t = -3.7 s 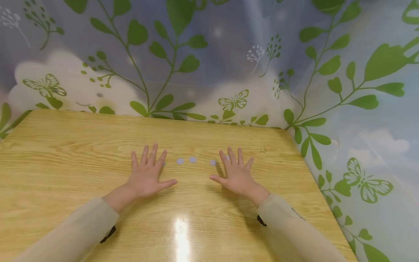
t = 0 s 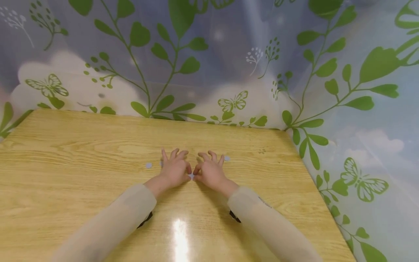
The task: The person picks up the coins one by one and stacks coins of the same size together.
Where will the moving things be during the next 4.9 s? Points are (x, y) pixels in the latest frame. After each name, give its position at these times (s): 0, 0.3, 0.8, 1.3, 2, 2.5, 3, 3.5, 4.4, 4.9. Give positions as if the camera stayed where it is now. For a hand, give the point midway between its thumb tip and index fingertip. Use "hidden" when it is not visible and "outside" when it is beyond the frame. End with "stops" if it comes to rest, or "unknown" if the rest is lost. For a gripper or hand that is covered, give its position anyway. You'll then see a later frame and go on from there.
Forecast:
large silver coin: (181, 161) (181, 161) (181, 161) (180, 159) (179, 163) (179, 165) (184, 168) (190, 173) (192, 176) (192, 177)
left hand: (192, 175) (192, 175) (179, 157) (183, 158) (179, 158) (179, 160) (184, 163) (189, 167) (191, 170) (190, 172)

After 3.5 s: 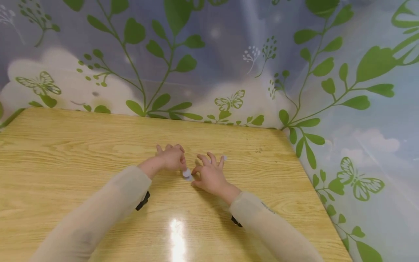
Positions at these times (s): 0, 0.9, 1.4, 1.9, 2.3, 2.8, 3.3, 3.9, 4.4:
left hand: (185, 167) (188, 170) (187, 171) (186, 175) (187, 176) (183, 170) (161, 161) (146, 165) (147, 166)

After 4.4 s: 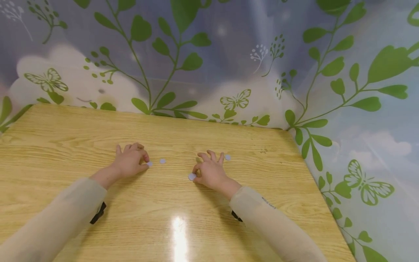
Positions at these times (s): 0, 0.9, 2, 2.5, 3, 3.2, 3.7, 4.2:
small silver coin: (149, 164) (157, 179) stops
small silver coin: (162, 161) (162, 161) (162, 161) (164, 162) (169, 164) (170, 170) (160, 177) (159, 178)
left hand: (152, 164) (158, 178) stops

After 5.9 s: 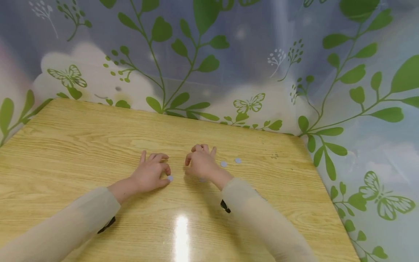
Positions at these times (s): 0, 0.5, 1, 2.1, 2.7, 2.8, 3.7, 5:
medium silver coin: (238, 160) (238, 160) (238, 160) (238, 162) (234, 175) (233, 176) (230, 179) (230, 180)
left hand: (172, 177) (172, 177) (172, 176) (172, 175) (173, 174) (174, 174) (192, 160) (226, 163)
right hand: (188, 167) (221, 156) (239, 158) (237, 162) (232, 173) (231, 175) (230, 178) (231, 179)

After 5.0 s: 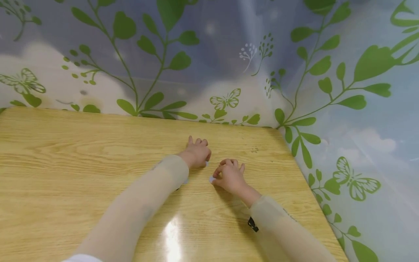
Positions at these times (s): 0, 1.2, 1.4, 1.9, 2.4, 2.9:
medium silver coin: (207, 163) (203, 166) (203, 166) (212, 173) (213, 178) (212, 180)
left hand: (207, 162) (202, 161) (202, 161) (210, 167) (212, 171) (211, 174)

